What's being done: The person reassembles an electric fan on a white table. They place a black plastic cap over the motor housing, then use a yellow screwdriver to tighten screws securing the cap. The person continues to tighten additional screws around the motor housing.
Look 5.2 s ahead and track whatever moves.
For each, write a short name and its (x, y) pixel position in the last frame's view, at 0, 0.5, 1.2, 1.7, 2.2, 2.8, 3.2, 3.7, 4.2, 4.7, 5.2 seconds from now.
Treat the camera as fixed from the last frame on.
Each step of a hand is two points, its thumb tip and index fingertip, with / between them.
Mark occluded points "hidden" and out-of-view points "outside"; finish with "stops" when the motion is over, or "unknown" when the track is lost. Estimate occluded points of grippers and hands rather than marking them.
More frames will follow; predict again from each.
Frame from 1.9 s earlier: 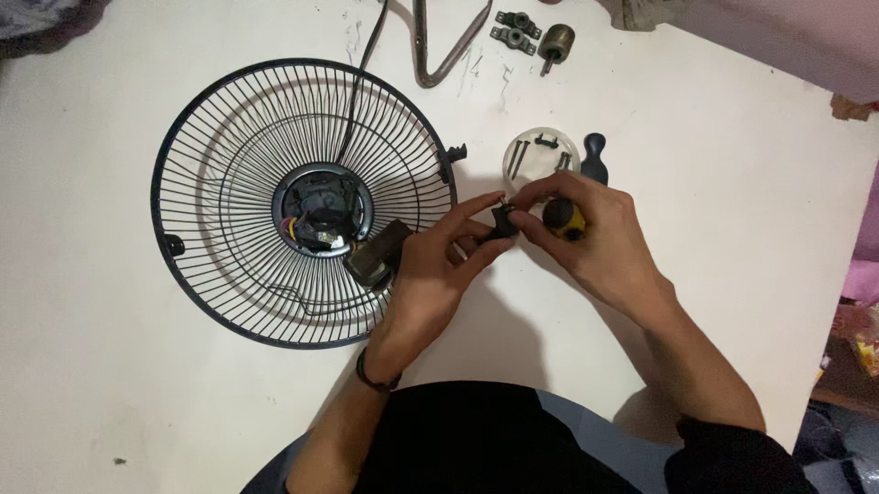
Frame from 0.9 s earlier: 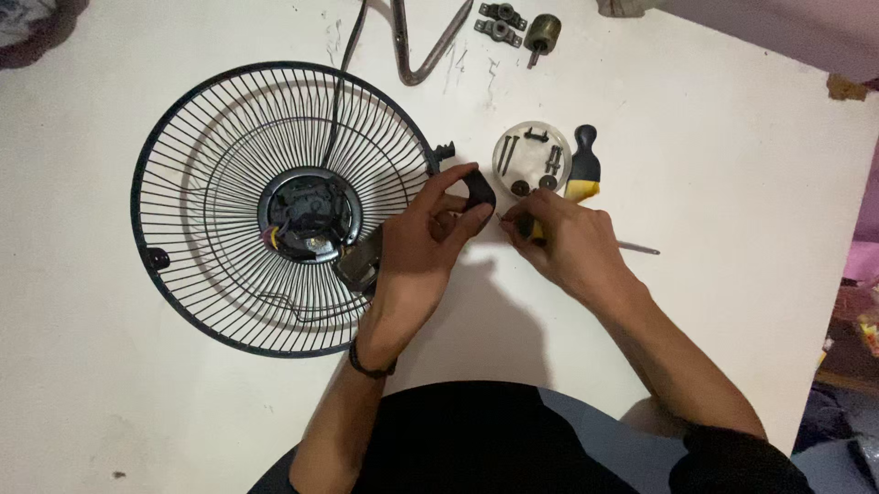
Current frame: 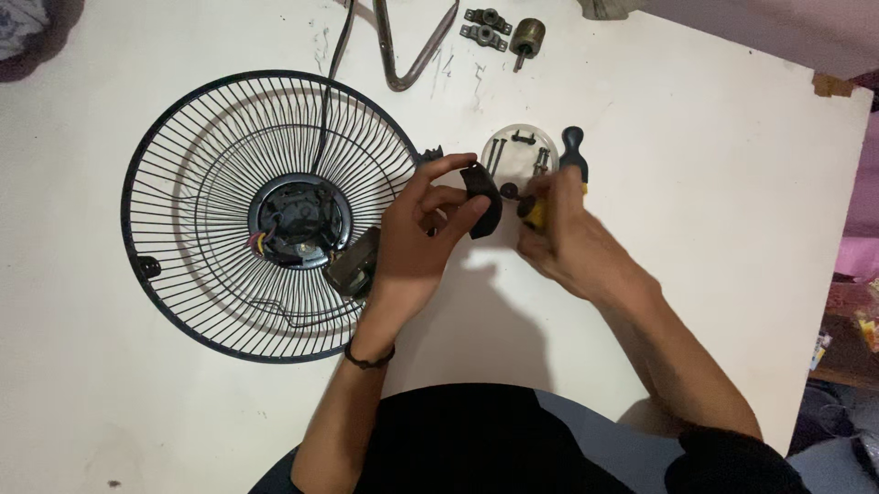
black plastic cap: (482, 200) (479, 193) (484, 192) (482, 189) (479, 188) (479, 186) (477, 182) (478, 180) (479, 175) (479, 177) (469, 181)
yellow-handled screwdriver: (547, 215) (547, 238) (547, 223) (560, 233) stops
small dark screw: hidden hidden hidden hidden (493, 228) (495, 220) (496, 215) (497, 213) (507, 202) (507, 204) hidden
left hand: (484, 207)/(473, 161) (471, 186)/(458, 145) (474, 186)/(465, 154) (467, 182)/(461, 161) (463, 181)/(458, 164) (467, 184)/(458, 171) (465, 181)/(456, 168) (464, 179)/(453, 165) (487, 199)/(458, 162) (484, 198)/(459, 163) (478, 207)/(475, 168)
right hand: (524, 236)/(543, 189) (502, 242)/(510, 206) (505, 232)/(507, 200) (498, 230)/(495, 220) (495, 230)/(499, 224) (495, 228)/(495, 222) (498, 223)/(514, 201) (504, 220)/(516, 201) (511, 212)/(524, 201) (509, 213)/(516, 196) (487, 244)/(489, 227)

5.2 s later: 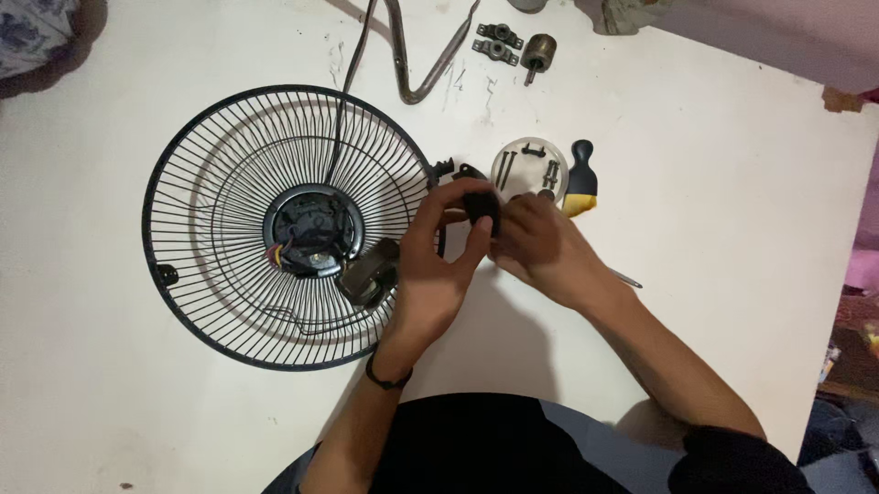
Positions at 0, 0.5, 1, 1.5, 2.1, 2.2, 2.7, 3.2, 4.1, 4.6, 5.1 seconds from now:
black plastic cap: (479, 200) (460, 245) (410, 303) (326, 339) (283, 314) (282, 313) (274, 305) (286, 305) (283, 312) (278, 299) (277, 288)
metal motor stator with wires: (369, 273) (369, 273) (369, 273) (371, 294) (376, 289) (374, 291) (367, 291) (382, 257) (380, 203) stops
left hand: (488, 226)/(485, 187) (473, 269)/(463, 205) (424, 327)/(417, 265) (334, 367)/(335, 326) (293, 320)/(295, 292) (292, 318)/(296, 289) (289, 312)/(291, 286) (294, 319)/(300, 291) (288, 318)/(295, 289) (287, 307)/(293, 279) (290, 311)/(286, 271)
right hand: (494, 259)/(497, 243) (488, 254)/(491, 233) (463, 245)/(462, 220) (347, 294)/(327, 223) (389, 288)/(356, 260) (383, 291)/(350, 267) (346, 351)/(357, 250) (381, 308)/(356, 229) (414, 245)/(347, 185) (401, 247)/(341, 189) (408, 256)/(356, 185)

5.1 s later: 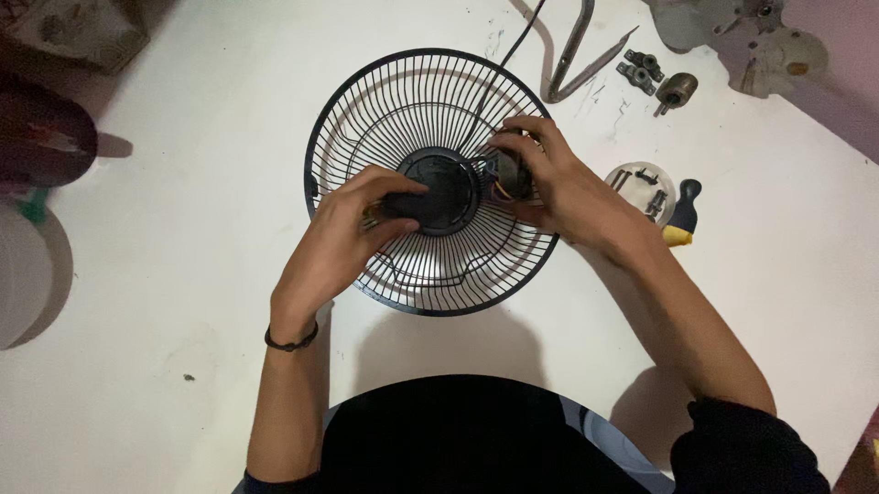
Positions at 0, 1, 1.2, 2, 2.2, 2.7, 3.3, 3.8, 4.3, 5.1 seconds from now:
black plastic cap: (412, 206) (432, 223) (434, 224) (436, 223) (436, 223) (436, 224) (435, 225) (437, 223) (438, 221) (460, 201)
left hand: (417, 229)/(423, 193) (423, 247)/(431, 208) (423, 245)/(429, 210) (379, 216)/(391, 203) (383, 216)/(391, 211) (390, 217)/(394, 214) (391, 217)/(392, 215) (387, 219)/(392, 217) (416, 221)/(410, 208) (579, 247)/(582, 235)
right hand: (515, 223)/(496, 144) (495, 261)/(492, 224) (473, 242)/(471, 207) (467, 241)/(469, 214) (464, 241)/(462, 208) (458, 242)/(459, 206) (457, 243)/(457, 208) (464, 243)/(465, 207) (515, 264)/(516, 246) (620, 252)/(626, 232)

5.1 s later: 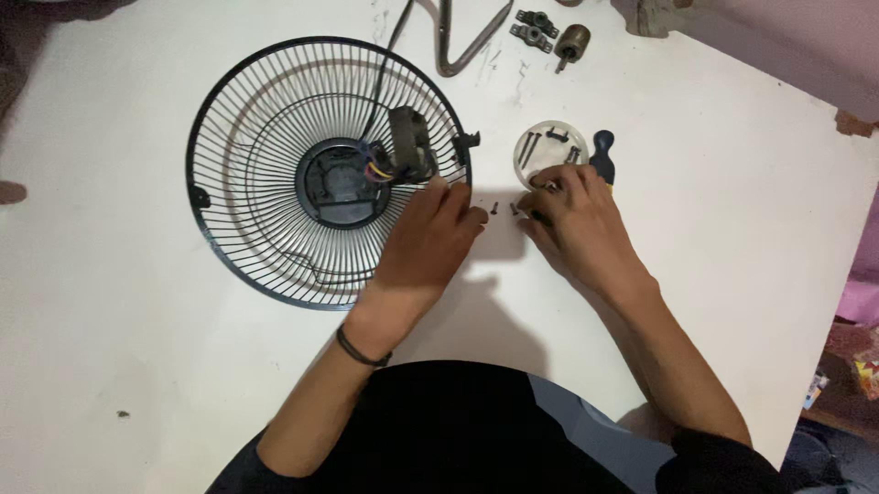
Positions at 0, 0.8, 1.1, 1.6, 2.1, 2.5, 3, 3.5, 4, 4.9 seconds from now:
yellow-handled screwdriver: (560, 236) (563, 219) (558, 219) (563, 218) (561, 218) (557, 217) (543, 213) (511, 206) (411, 119) (366, 106)
small dark screw: (494, 209) (508, 210) (507, 210) (504, 209) (523, 217) (523, 232) (452, 253) (343, 218) (323, 213) (325, 206)
left hand: (476, 230)/(476, 217) (486, 212)/(483, 214) (485, 202)/(484, 207) (480, 211)/(483, 211) (495, 232)/(519, 214) (487, 243)/(522, 225) (427, 267)/(439, 250) (320, 232)/(330, 212) (302, 225)/(310, 207) (309, 227)/(308, 192)
right hand: (524, 226)/(527, 205) (529, 224)/(535, 179) (526, 219)/(533, 178) (527, 221)/(532, 175) (535, 221)/(544, 185) (535, 223)/(551, 181) (533, 231)/(540, 169) (510, 214)/(527, 126) (416, 105)/(455, 10) (372, 79)/outside

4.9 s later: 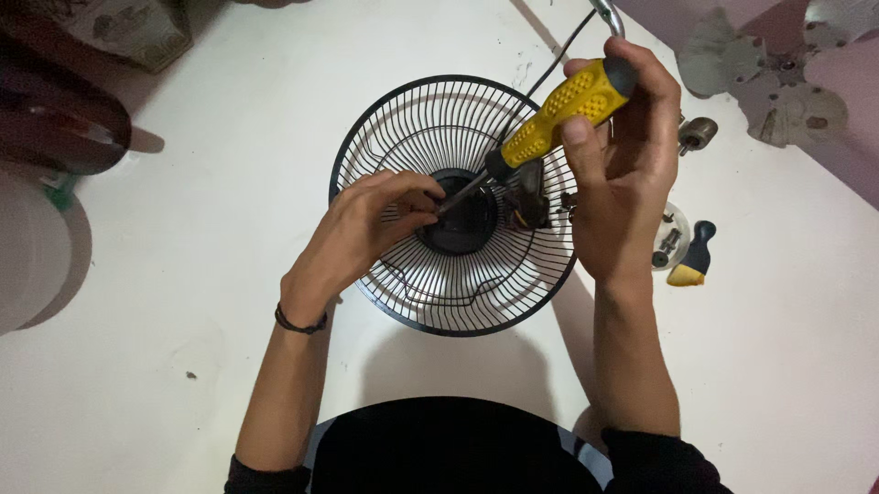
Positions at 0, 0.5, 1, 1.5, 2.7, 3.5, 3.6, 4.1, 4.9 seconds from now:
yellow-handled screwdriver: (538, 136) (534, 141) (494, 168) (463, 180) (443, 194) (444, 194) (445, 196) stops
left hand: (430, 225)/(440, 194) (434, 224)/(445, 198) (433, 232)/(443, 202) (427, 236)/(432, 217) (427, 223)/(435, 212) (425, 267)/(429, 213) (426, 268)/(430, 222) (434, 262)/(438, 222) (425, 256)/(430, 217)
right hand: (566, 117)/(612, 53) (558, 128)/(603, 60) (500, 180)/(523, 101) (457, 195)/(477, 127) (434, 219)/(438, 155) (437, 221)/(441, 154) (436, 221)/(440, 154) (438, 226)/(437, 162) (443, 227)/(446, 164)

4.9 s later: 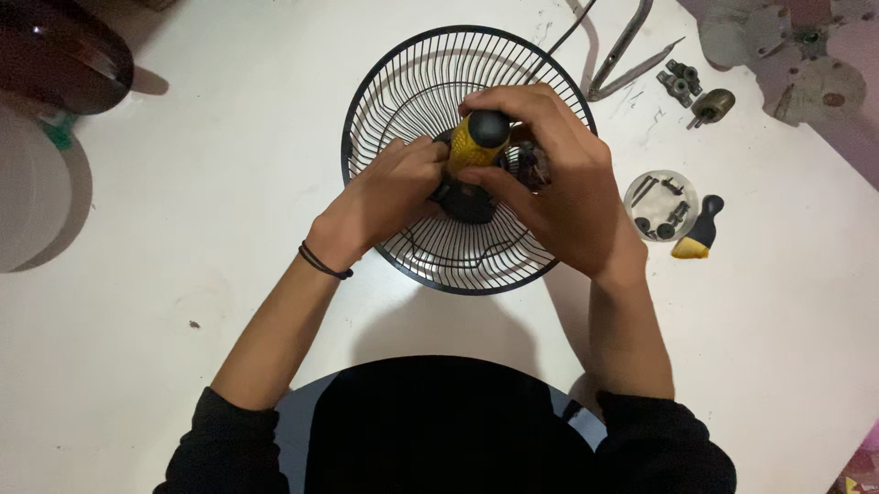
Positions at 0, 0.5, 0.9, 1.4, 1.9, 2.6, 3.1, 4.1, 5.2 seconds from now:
left hand: (433, 216)/(441, 176) (431, 207)/(430, 182) (431, 199)/(441, 181) (425, 189)/(444, 163) (441, 214)/(443, 174) (450, 228)/(434, 176) (452, 231)/(444, 183) (449, 221)/(435, 178) (433, 198)/(426, 182)
right hand: (463, 176)/(473, 107) (467, 175)/(475, 107) (473, 170)/(482, 100) (476, 173)/(480, 103) (473, 179)/(473, 106) (473, 178)/(475, 106) (466, 178)/(471, 106) (467, 177)/(463, 111) (477, 184)/(457, 115)

